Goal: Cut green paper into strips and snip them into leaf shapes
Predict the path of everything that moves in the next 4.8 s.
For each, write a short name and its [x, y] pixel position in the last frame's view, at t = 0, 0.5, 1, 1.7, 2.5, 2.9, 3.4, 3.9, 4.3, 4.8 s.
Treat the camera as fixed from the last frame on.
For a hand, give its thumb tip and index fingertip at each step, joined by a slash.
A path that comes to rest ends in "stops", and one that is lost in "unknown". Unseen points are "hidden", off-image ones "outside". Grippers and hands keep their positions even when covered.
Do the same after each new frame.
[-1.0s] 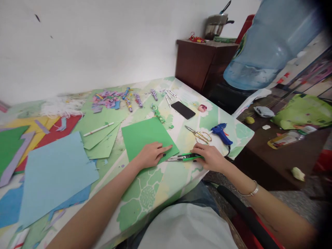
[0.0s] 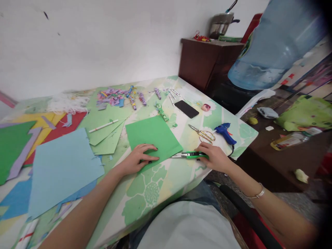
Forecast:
green utility knife: [191, 155] [188, 157] [185, 158] [187, 158] [184, 161] [182, 161] [182, 162] [181, 163] [178, 165] [178, 167]
right hand: [201, 157]/[195, 153] [199, 159]/[194, 155] [196, 159]/[190, 156] [197, 159]/[192, 155] [194, 162]/[188, 157] [193, 163]/[187, 158] [192, 163]/[186, 158] [191, 164]/[185, 159] [189, 166]/[183, 160] [187, 168]/[182, 162]

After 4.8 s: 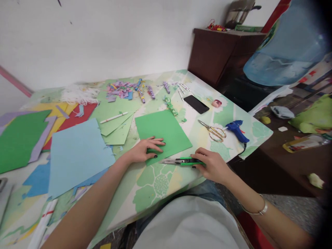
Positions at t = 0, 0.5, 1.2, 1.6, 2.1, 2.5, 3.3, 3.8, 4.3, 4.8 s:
green utility knife: [185, 162] [190, 159] [181, 161] [181, 163] [179, 164] [176, 165] [176, 165] [175, 166] [198, 135] [186, 110]
left hand: [156, 155]/[164, 153] [151, 158]/[160, 151] [150, 158]/[156, 158] [150, 158]/[157, 156] [150, 158]/[156, 157] [150, 158]/[156, 156] [150, 158]/[156, 157] [150, 159]/[157, 157] [158, 150]/[160, 140] [164, 157]/[167, 155]
right hand: [195, 163]/[189, 157] [200, 162]/[195, 156] [191, 165]/[186, 160] [190, 165]/[186, 160] [189, 167]/[184, 160] [187, 168]/[183, 162] [186, 169]/[182, 162] [185, 169]/[180, 164] [205, 146]/[202, 137] [187, 118]/[189, 113]

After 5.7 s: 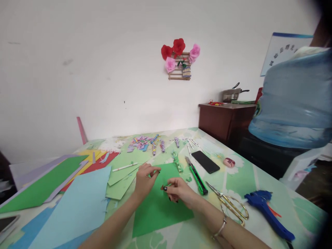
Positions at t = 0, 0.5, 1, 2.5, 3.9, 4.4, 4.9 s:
green paper strip: [161, 178] [164, 178] [162, 194] [154, 188] stops
left hand: [157, 170]/[161, 170] [159, 187]/[161, 184] [160, 195]/[160, 195] [156, 196]/[154, 195] [157, 199]/[156, 194] [156, 199]/[156, 195] [157, 202]/[157, 196]
right hand: [163, 189]/[164, 189] [170, 180]/[169, 180] [163, 190]/[161, 193] [157, 199]/[160, 196] [158, 199]/[163, 197] [157, 201]/[162, 196] [157, 195]/[161, 195]

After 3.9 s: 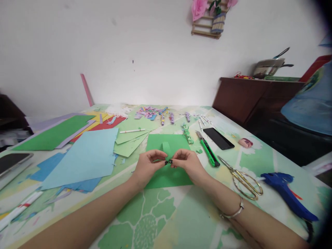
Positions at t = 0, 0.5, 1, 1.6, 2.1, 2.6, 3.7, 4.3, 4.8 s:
green paper strip: [167, 150] [167, 150] [167, 150] [169, 149] [174, 150] [170, 148] stops
left hand: [168, 162]/[166, 157] [167, 161]/[167, 158] [168, 164]/[168, 159] [169, 161]/[167, 156] [169, 161]/[168, 160] [169, 161]/[166, 161] [169, 162]/[165, 158] [169, 162]/[164, 151] [168, 160]/[159, 152]

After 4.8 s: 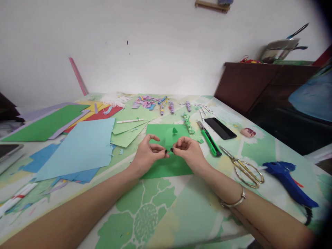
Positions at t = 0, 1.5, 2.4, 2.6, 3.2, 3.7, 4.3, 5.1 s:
gold-handled scissors: [241, 165] [241, 165] [245, 163] [232, 150] [189, 153] [186, 156] stops
green paper strip: [170, 139] [168, 135] [167, 138] [166, 135] [162, 138] [169, 140] stops
left hand: [168, 151]/[159, 142] [165, 146]/[161, 147] [167, 147]/[162, 145] [165, 143]/[160, 143] [160, 141]/[159, 142] [168, 148]/[167, 152] stops
right hand: [173, 151]/[180, 147] [192, 159]/[190, 158] [247, 169]/[238, 156] [221, 150]/[215, 150] [179, 160]/[189, 162] [175, 164]/[180, 166] stops

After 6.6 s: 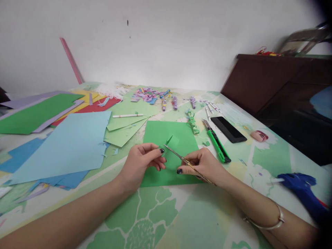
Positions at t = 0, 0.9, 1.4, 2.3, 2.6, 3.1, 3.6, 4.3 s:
gold-handled scissors: [190, 165] [184, 165] [193, 174] stops
green paper strip: [171, 142] [166, 140] [179, 150] [183, 149] [182, 148] [182, 148] [181, 148] [178, 147]
left hand: [164, 150]/[162, 154] [163, 143]/[163, 146] [178, 162]/[185, 160] [177, 157]/[172, 157] [176, 158]/[172, 157] [176, 159]/[171, 158] [177, 159]/[170, 156] [176, 157]/[170, 155]
right hand: [177, 173]/[186, 173] [192, 167]/[186, 168] [181, 155]/[182, 159] [178, 161]/[183, 162] [180, 156]/[181, 160] [181, 157]/[181, 160] [179, 161]/[182, 159] [181, 159]/[182, 157]

